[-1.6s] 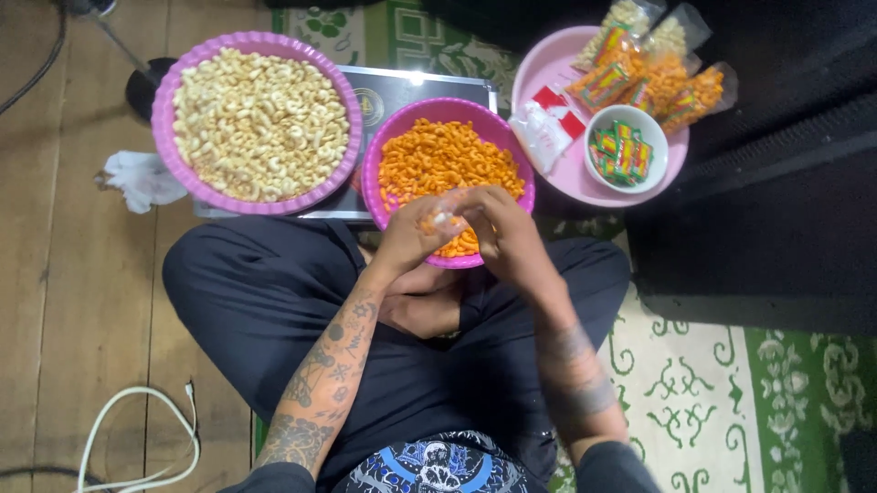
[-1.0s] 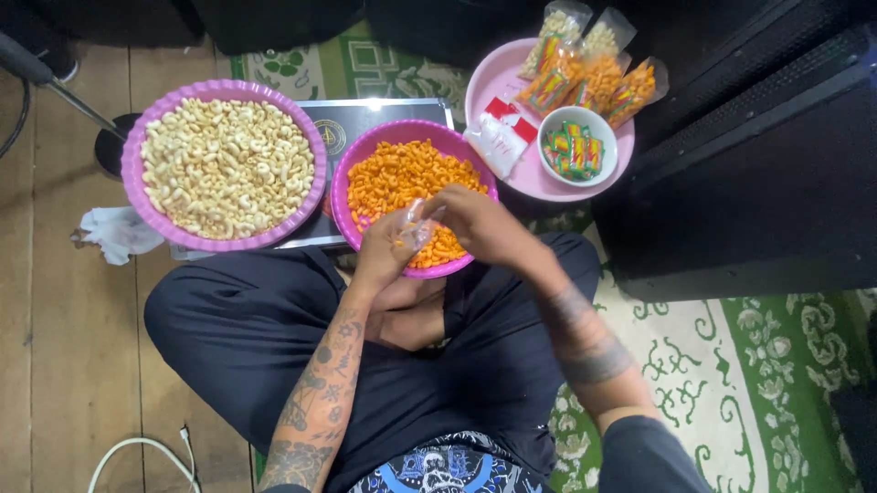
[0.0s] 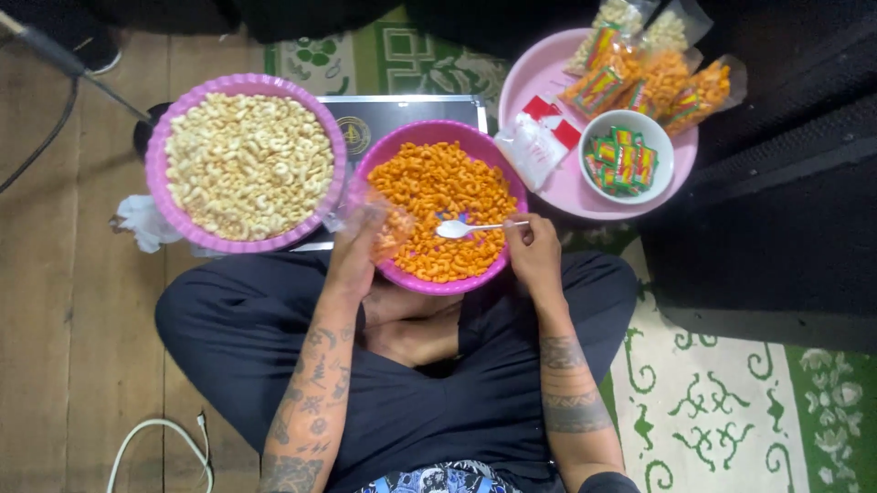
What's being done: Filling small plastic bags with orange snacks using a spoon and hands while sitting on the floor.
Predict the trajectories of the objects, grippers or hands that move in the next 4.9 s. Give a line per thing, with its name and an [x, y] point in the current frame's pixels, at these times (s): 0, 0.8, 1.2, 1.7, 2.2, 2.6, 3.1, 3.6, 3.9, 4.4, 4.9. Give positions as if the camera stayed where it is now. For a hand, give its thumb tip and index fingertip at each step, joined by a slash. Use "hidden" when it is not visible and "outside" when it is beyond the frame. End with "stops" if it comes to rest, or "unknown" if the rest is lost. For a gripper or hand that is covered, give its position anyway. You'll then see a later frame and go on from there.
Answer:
clear plastic bag of orange snacks: [375, 223] [456, 207] [492, 218] [492, 209] [474, 218] [447, 238] [420, 197] [428, 196] [419, 186] stops
green and yellow seasoning sachet: hidden hidden [613, 161] [672, 132] [539, 162] [446, 230] [412, 179] [447, 173] [436, 181] [433, 184] [424, 185]
left hand: [381, 212]/[385, 207] [479, 227]/[475, 211] [511, 234]/[502, 218] [508, 243]/[503, 213] [494, 254]/[481, 225] [472, 250]/[469, 222] [426, 177]/[427, 194] [418, 211]/[412, 183] [403, 196]/[397, 170] [414, 199]/[402, 165] [416, 190]/[405, 155]
right hand: [505, 228]/[512, 223] [605, 169]/[614, 159] [627, 172]/[626, 164] [675, 154]/[694, 134] [550, 147]/[575, 119] [458, 225]/[450, 211] [421, 180]/[420, 180] [454, 167]/[457, 175] [448, 174]/[451, 168] [439, 176]/[444, 168] [429, 194]/[438, 179]

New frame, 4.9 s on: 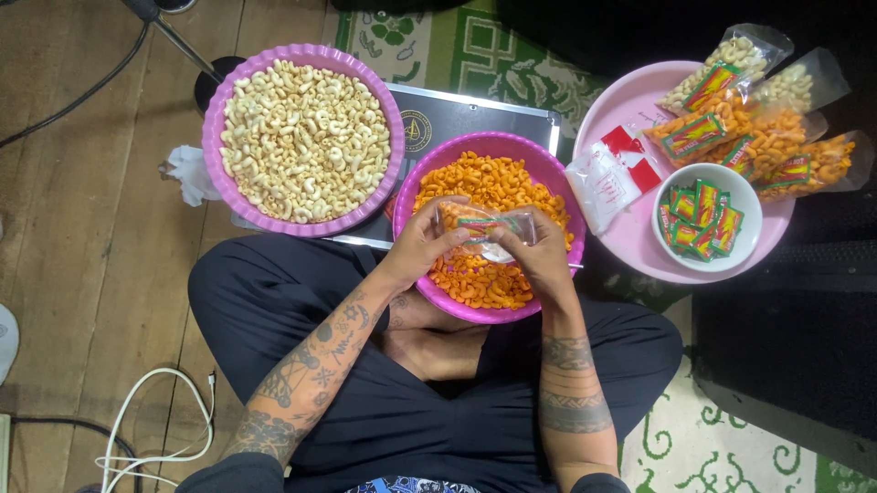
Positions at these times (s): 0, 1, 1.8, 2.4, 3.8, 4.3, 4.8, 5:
clear plastic bag of orange snacks: [482, 225] [480, 230] [483, 273] [464, 333] [477, 237] [455, 216] [455, 223] [473, 218]
green and yellow seasoning sachet: [484, 223] [483, 234] [478, 277] [450, 334] [464, 232] hidden hidden hidden
left hand: [474, 230]/[471, 189] [472, 245]/[469, 202] [480, 303]/[482, 249] [459, 347]/[462, 297] [477, 254]/[469, 214] [471, 240]/[458, 193] [468, 253]/[475, 195] [473, 259]/[488, 210]
right hand: [487, 233]/[499, 217] [485, 243]/[493, 224] [499, 292]/[513, 277] [466, 355]/[477, 351] [463, 249]/[478, 257] [482, 249]/[505, 213] [462, 232]/[451, 209] [490, 218]/[492, 212]

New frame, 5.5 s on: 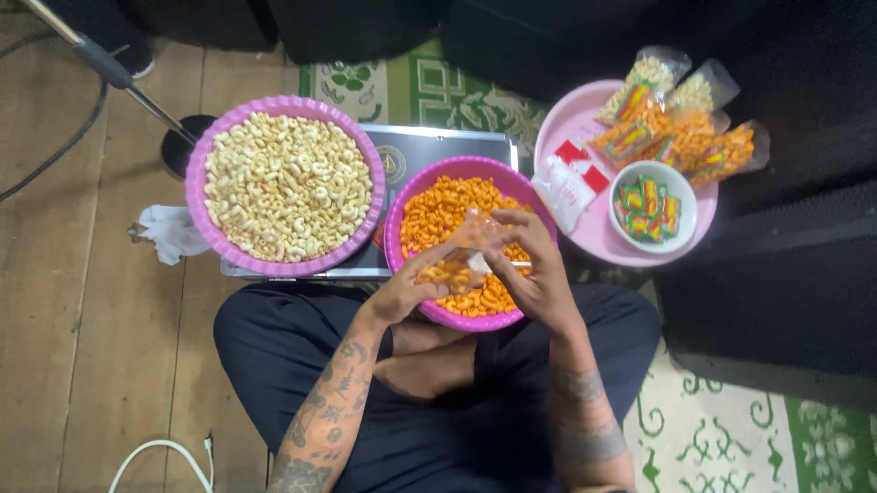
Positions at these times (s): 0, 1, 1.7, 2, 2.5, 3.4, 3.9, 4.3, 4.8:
clear plastic bag of orange snacks: [462, 255] [429, 223] [426, 216] [419, 220] [434, 231] [432, 241] [410, 236] [413, 236] [425, 245]
white plastic spoon: [504, 264] [498, 242] [500, 246] [512, 245] [546, 220] [457, 249] [487, 251] [507, 249] [523, 229]
green and yellow seasoning sachet: [449, 271] [424, 234] [427, 220] [421, 223] [436, 233] [433, 241] [414, 236] [416, 236] [428, 243]
left hand: [452, 294]/[468, 238] [400, 238]/[411, 228] [415, 249]/[410, 215] [403, 243]/[401, 210] [411, 254]/[408, 223] [426, 273]/[415, 229] [403, 266]/[391, 228] [404, 265]/[392, 228] [414, 270]/[403, 234]
right hand: [482, 254]/[490, 248] [518, 257]/[526, 253] [520, 241]/[519, 240] [545, 240]/[544, 242] [601, 222]/[596, 219] [482, 253]/[477, 254] [505, 245]/[503, 246] [545, 238]/[538, 243] [568, 222]/[552, 227]

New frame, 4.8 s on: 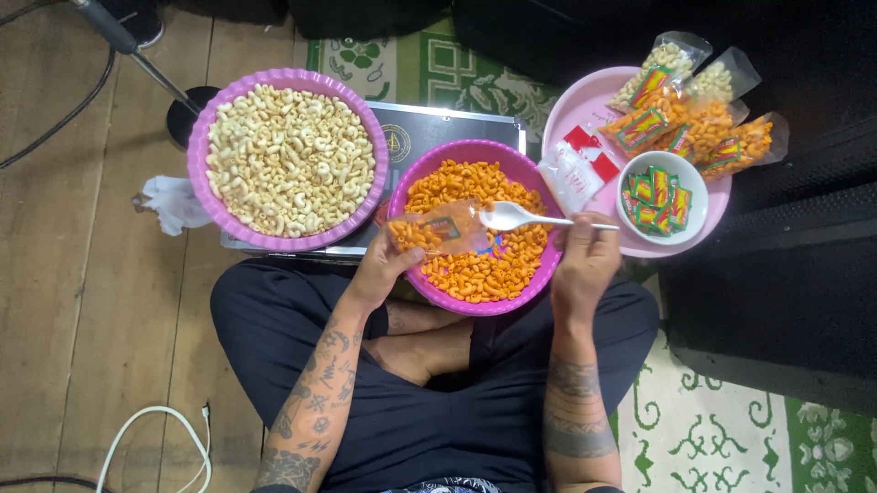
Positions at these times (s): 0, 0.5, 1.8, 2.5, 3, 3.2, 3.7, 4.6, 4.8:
clear plastic bag of orange snacks: [437, 230] [457, 213] [450, 242] [423, 207] [427, 213] [433, 214] [455, 234] [421, 218] [426, 220]
white plastic spoon: [537, 219] [499, 221] [463, 247] [503, 227] [506, 237] [522, 233] [471, 238] [535, 227] [506, 241]
green and yellow seasoning sachet: [440, 229] [459, 210] hidden [427, 206] [429, 210] [437, 212] [459, 228] [423, 215] [426, 217]
left hand: [425, 256]/[415, 218] [439, 231]/[438, 200] [419, 222]/[436, 209] [376, 215]/[399, 195] [382, 218]/[403, 200] [392, 222]/[407, 200] [419, 229]/[432, 211] [373, 210]/[395, 201] [376, 212]/[397, 204]
right hand: [587, 214]/[570, 218] [535, 228]/[528, 222] [487, 256]/[483, 257] [526, 227]/[524, 230] [535, 231]/[529, 236] [556, 227]/[546, 229] [494, 244]/[491, 242] [564, 234]/[554, 234] [530, 241]/[525, 241]

